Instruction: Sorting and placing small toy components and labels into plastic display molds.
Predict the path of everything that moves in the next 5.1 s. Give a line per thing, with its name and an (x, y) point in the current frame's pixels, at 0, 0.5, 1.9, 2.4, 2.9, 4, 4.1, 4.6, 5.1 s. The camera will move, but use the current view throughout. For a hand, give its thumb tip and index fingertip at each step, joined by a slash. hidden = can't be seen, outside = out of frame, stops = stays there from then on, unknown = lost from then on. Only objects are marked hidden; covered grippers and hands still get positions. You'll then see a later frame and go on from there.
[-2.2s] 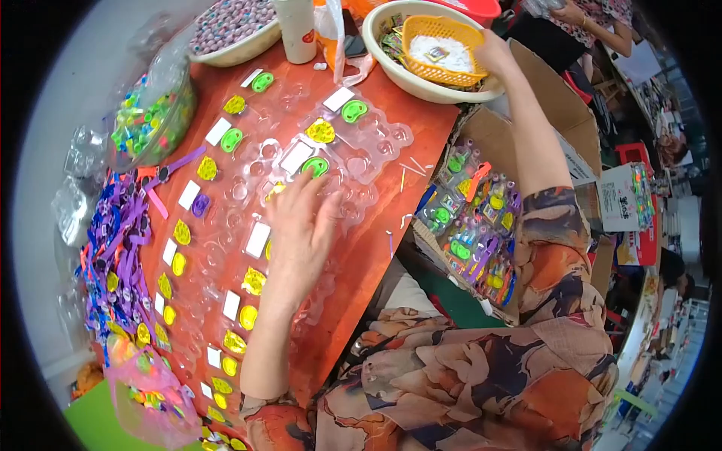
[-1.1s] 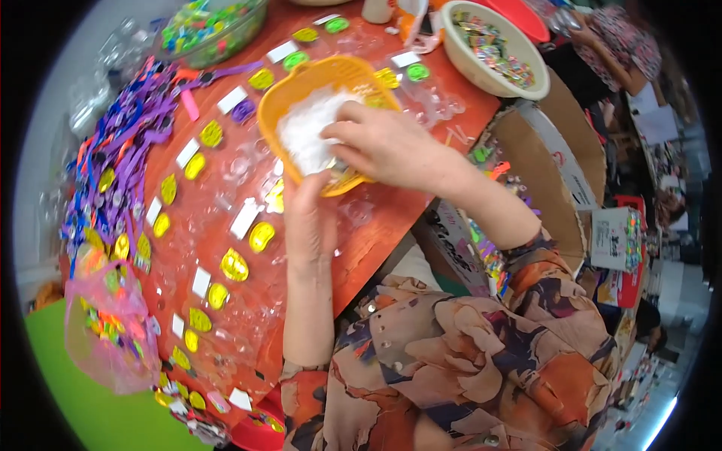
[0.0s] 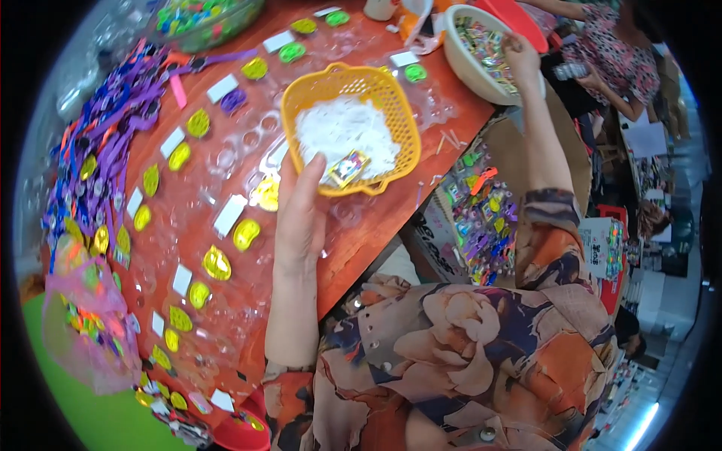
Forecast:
yellow plastic basket: (350, 129) (337, 128) (331, 130) (311, 128) (306, 128) (287, 126) (293, 125) (285, 127) (279, 127)
bunch of colorful candy packets: (510, 47) (348, 147) (343, 160) (326, 149) (322, 147) (306, 139) (310, 141) (303, 143) (298, 144)
left hand: (316, 156)/(312, 133) (296, 150)/(317, 131) (313, 164)/(290, 131) (291, 164)/(273, 141) (289, 168)/(269, 147) (276, 161)/(256, 146) (279, 161)/(262, 146) (272, 161)/(258, 146) (270, 161)/(252, 146)
right hand: (504, 40)/(505, 33) (358, 165)/(330, 108) (317, 116)/(337, 107) (347, 14)/(348, 15) (338, 3)/(337, 6) (293, 29)/(278, 16) (295, 36)/(277, 31) (297, 48)/(280, 47) (276, 75)/(266, 68)

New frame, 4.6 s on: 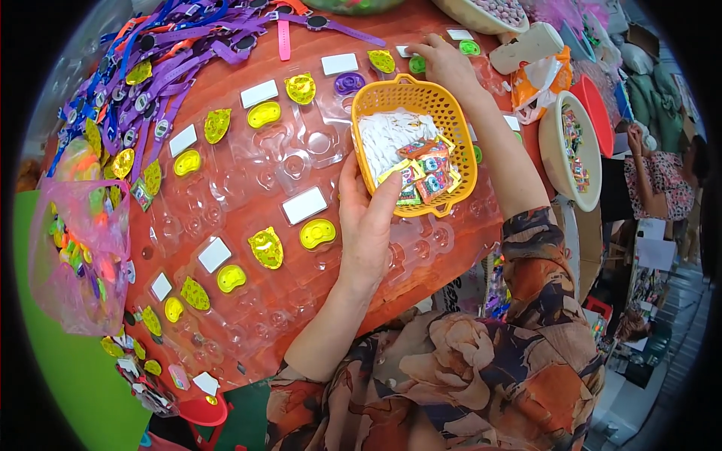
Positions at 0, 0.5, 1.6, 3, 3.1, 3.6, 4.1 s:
right hand: (426, 60)/(409, 50) (434, 92)/(421, 75) (426, 40)/(424, 30) (343, 64)/(332, 59) (343, 62)/(330, 58) (434, 108)/(425, 100) (441, 126)/(433, 116)

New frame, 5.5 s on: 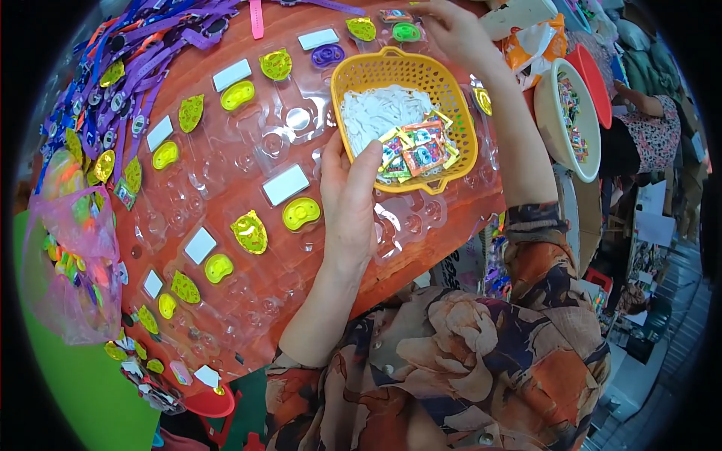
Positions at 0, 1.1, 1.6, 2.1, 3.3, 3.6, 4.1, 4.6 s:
yellow plastic basket: (404, 120) (416, 121) (417, 121) (414, 108) (251, 199) (248, 196) (241, 198) (231, 190)
bunch of colorful candy packets: (415, 150) (423, 133) (423, 136) (416, 129) (263, 229) (255, 229) (261, 221) (252, 220)
small colorful candy packet: hidden (476, 8) (451, 4) stops
green candy packet: hidden hidden hidden hidden hidden hidden (335, 33) (276, 60)
yellow candy packet: hidden (377, 126) (379, 128) (372, 115) (222, 196) (219, 192) (215, 200) (206, 192)
left hand: (378, 144)/(366, 123) (380, 149)/(366, 124) (381, 148)/(366, 126) (389, 148)/(361, 108) (200, 232)/(204, 190) (195, 229)/(200, 186) (189, 230)/(202, 192) (190, 226)/(199, 188)
right hand: (423, 26)/(418, 14) (475, 8)/(474, 3) (471, 15)/(463, 0) (442, 96)/(428, 75) (296, 189)/(282, 173) (254, 222)/(235, 215) (345, 29)/(342, 21) (247, 148)/(257, 129)

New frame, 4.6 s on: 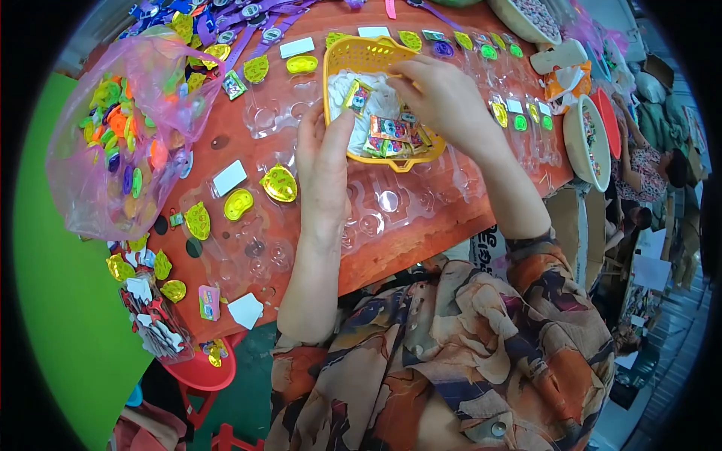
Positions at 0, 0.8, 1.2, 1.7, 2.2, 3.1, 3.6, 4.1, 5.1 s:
yellow plastic basket: (384, 101) (378, 103) (373, 106) (380, 109) (377, 109) (382, 112) (388, 120) (393, 113) (406, 129)
bunch of colorful candy packets: (391, 130) (387, 124) (383, 127) (389, 131) (387, 129) (391, 134) (399, 143) (400, 138) (414, 161)
yellow candy packet: (358, 97) (360, 100) (355, 103) (364, 106) (364, 104) (371, 107) (379, 114) (379, 109) (375, 33)
left hand: (342, 112)/(335, 99) (330, 111)/(332, 104) (327, 112)/(329, 108) (335, 111)/(333, 108) (341, 111)/(342, 109) (348, 111)/(346, 108) (353, 116)/(354, 112) (352, 115)/(354, 110) (358, 119)/(358, 114)
right hand: (395, 82)/(398, 75) (385, 70)/(386, 67) (377, 21)/(379, 18) (354, 14)/(353, 11) (292, 39)/(292, 36) (295, 34)/(291, 30) (348, 29)/(346, 25) (403, 66)/(399, 59) (377, 29)/(374, 26)

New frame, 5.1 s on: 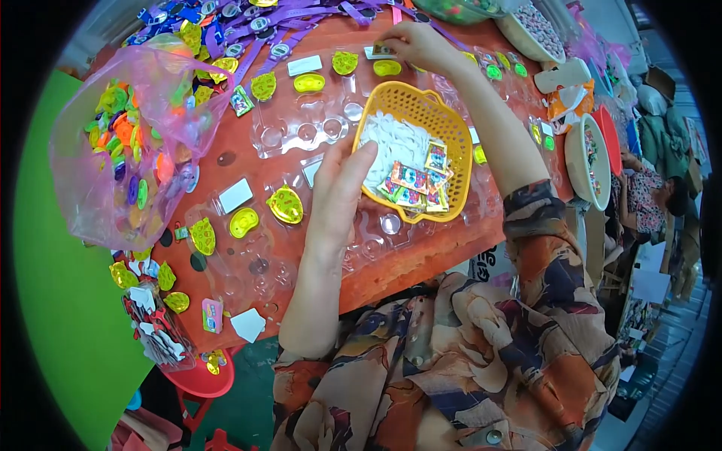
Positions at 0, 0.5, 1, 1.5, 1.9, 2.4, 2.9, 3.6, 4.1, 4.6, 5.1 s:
yellow plastic basket: (412, 152) (376, 120) (389, 132) (409, 159) (417, 177) (411, 130) (447, 179) (311, 284) (278, 315) (281, 304) (322, 291)
bunch of colorful candy packets: (419, 184) (393, 149) (395, 163) (405, 188) (410, 205) (397, 162) (441, 212) (338, 306) (308, 326) (311, 318) (338, 317)
yellow-edged candy packet: (437, 157) (404, 115) (416, 126) (331, 46) (305, 65) (305, 65) (305, 65) (305, 65) (305, 65) hidden hidden
left hand: (366, 142)/(365, 135) (326, 135)/(331, 123) (342, 134)/(343, 125) (370, 146)/(375, 140) (378, 154)/(379, 147) (369, 144)/(361, 119) (417, 186)/(401, 156) (271, 329)/(261, 297) (248, 362)/(242, 335) (250, 350)/(241, 321) (280, 331)/(276, 298)
right hand: (386, 45)/(382, 42) (401, 68)/(391, 60) (425, 128)/(420, 118) (339, 39)/(339, 38) (308, 52)/(309, 44) (406, 165)/(405, 149) (424, 146)/(425, 131) (295, 280)/(284, 265) (240, 179)/(238, 170) (256, 250)/(245, 232) (315, 303)/(307, 295)

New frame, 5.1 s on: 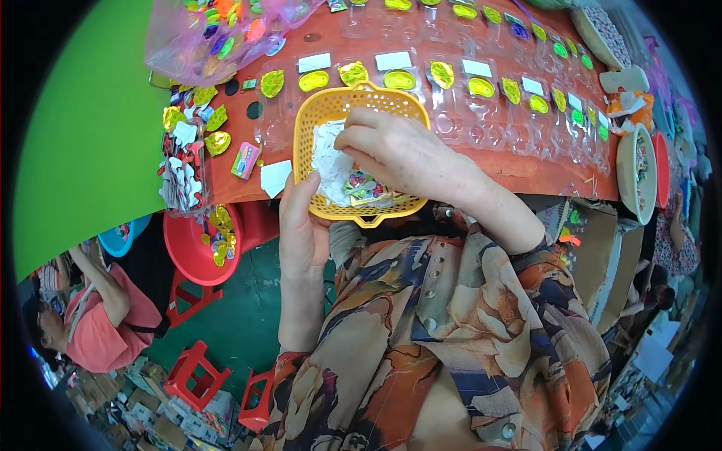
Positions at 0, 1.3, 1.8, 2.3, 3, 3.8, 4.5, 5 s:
yellow plastic basket: (362, 153) (414, 140) (419, 140) (458, 128) (447, 145) (436, 139) (454, 127) (443, 130)
bunch of colorful candy packets: (369, 186) (424, 168) (431, 165) (459, 155) (456, 173) (442, 168) (463, 153) (454, 160)
orange candy packet: hidden hidden (428, 151) (439, 156) (456, 164) (442, 155) (462, 144) (454, 121)
left hand: (308, 174)/(315, 152) (365, 149)/(363, 127) (369, 148)/(369, 129) (424, 133)/(414, 113) (402, 142)/(405, 132) (398, 143)/(387, 120) (414, 131)/(410, 114) (400, 133)/(396, 118)
right hand: (353, 152)/(349, 141) (434, 127)/(431, 116) (487, 71)/(486, 62) (468, 149)/(471, 135) (479, 139)/(476, 137) (433, 125)/(434, 115) (527, 99)/(529, 91) (477, 129)/(479, 119)

